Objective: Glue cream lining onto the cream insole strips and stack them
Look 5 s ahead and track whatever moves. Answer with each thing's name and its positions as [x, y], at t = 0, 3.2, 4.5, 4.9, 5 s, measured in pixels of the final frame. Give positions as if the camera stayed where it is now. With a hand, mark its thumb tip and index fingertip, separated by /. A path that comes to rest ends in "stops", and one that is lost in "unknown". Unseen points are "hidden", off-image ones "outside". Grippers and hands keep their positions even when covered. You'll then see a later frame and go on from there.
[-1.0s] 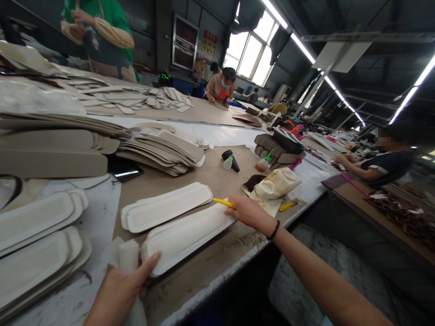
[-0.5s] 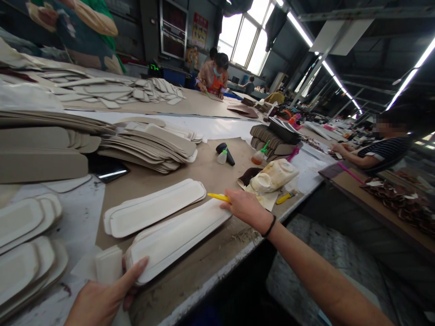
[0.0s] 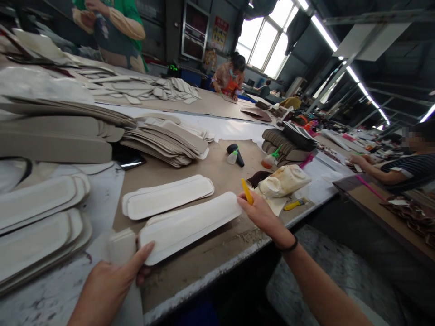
yellow-handled glue brush: [249, 197] [244, 214] [289, 174] [285, 178] [286, 179]
bundle of cream lining strips: [123, 256] [78, 285] hidden hidden hidden
cream insole strip: [192, 226] [179, 235] [166, 198] stops
left hand: [149, 244]/[143, 268] [120, 255]/[125, 259] unknown
right hand: [237, 199]/[239, 202] [226, 206]/[236, 218] [278, 171]/[282, 175] [277, 179]/[279, 181] [279, 179]/[281, 181]

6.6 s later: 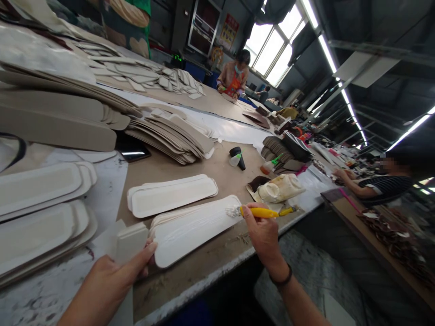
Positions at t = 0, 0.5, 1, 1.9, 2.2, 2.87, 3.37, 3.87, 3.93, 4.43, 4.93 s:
yellow-handled glue brush: [253, 212] [223, 257] [199, 267] [216, 256] [212, 263] [220, 228] [189, 223] [184, 227] [184, 227] [185, 227] [244, 211]
bundle of cream lining strips: [130, 251] [138, 267] [148, 290] [161, 300] [155, 289] [120, 276] [127, 261] [134, 252] [135, 252] [138, 251] [140, 252]
thin cream lining strip: hidden hidden hidden [188, 277] [190, 265] [207, 246] [200, 234] [199, 235] [199, 236] [198, 238] [199, 230]
right hand: [246, 206]/[245, 210] [213, 251]/[210, 254] [170, 282]/[177, 276] [193, 256]/[195, 260] [189, 265]/[193, 280] [205, 238]/[216, 246] [184, 235]/[191, 234] [182, 238]/[187, 233] [181, 238]/[186, 233] [183, 240]/[189, 232] [238, 215]/[237, 212]

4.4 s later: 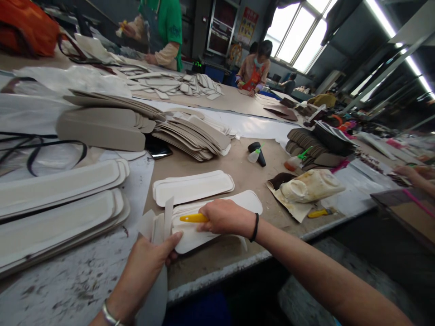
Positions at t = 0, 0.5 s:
yellow-handled glue brush: [200, 218] [261, 207]
right hand: [197, 231]/[204, 224] [254, 211]/[254, 209]

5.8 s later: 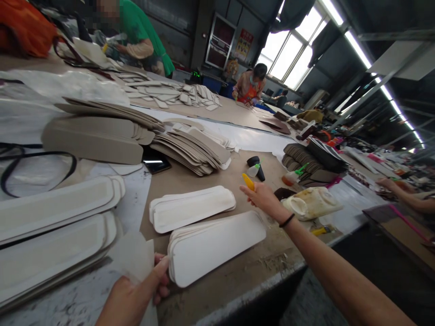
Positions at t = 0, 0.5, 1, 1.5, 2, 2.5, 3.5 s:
yellow-handled glue brush: [251, 185] [225, 241] [248, 242] [279, 230] [275, 256] [209, 278] [204, 241]
bundle of cream lining strips: [137, 264] [148, 267] [146, 271] [146, 272] [137, 285] [149, 306] [149, 275]
thin cream lining strip: hidden hidden hidden hidden hidden [188, 276] [213, 257]
left hand: [172, 255]/[165, 261] [182, 260]/[173, 270] [181, 264]/[172, 275] [178, 265]/[167, 291] [174, 275]/[170, 287] [193, 303]/[186, 293] [184, 269]/[172, 272]
right hand: [235, 187]/[248, 194] [239, 225]/[223, 234] [247, 235]/[244, 237] [277, 225]/[274, 227] [264, 243]/[253, 254] [181, 278]/[188, 288] [198, 255]/[205, 253]

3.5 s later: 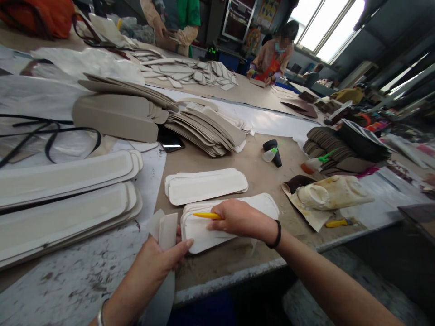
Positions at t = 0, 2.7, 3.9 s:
yellow-handled glue brush: [215, 216] [280, 213] [282, 240]
bundle of cream lining strips: [164, 237] [158, 240] [126, 279]
cream insole strip: [230, 223] [224, 228] [211, 248]
thin cream lining strip: [223, 231] [220, 227] [211, 245]
left hand: [196, 237]/[185, 239] [186, 233]/[175, 240] [156, 253]/[144, 287]
right hand: [208, 228]/[216, 227] [274, 209]/[272, 215] [262, 224]/[268, 230]

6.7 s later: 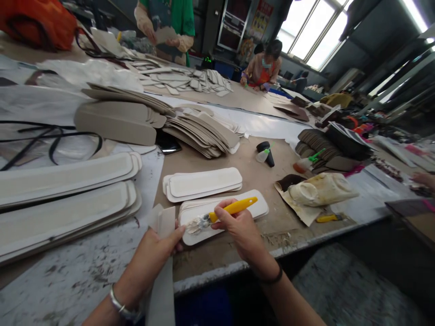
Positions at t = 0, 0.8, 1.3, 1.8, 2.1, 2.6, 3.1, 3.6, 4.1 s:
yellow-handled glue brush: [222, 212] [284, 206] [262, 215] [231, 222] [235, 219] [252, 216] [258, 213] [271, 221] [194, 263]
bundle of cream lining strips: [164, 234] [165, 230] [165, 232] [163, 232] [162, 232] [163, 232] [162, 234] [144, 238] [152, 270]
left hand: [190, 223]/[182, 231] [190, 227]/[179, 249] [190, 228]/[183, 234] [187, 225]/[182, 243] [187, 225]/[180, 244] [189, 226]/[181, 242] [189, 229]/[180, 243] [176, 225]/[172, 246] [171, 234]/[174, 228]
right hand: [216, 205]/[218, 210] [270, 201]/[268, 203] [253, 212]/[248, 211] [220, 218]/[220, 222] [224, 214]/[223, 220] [235, 209]/[236, 214] [247, 205]/[247, 209] [258, 211]/[251, 220] [160, 280]/[181, 270]

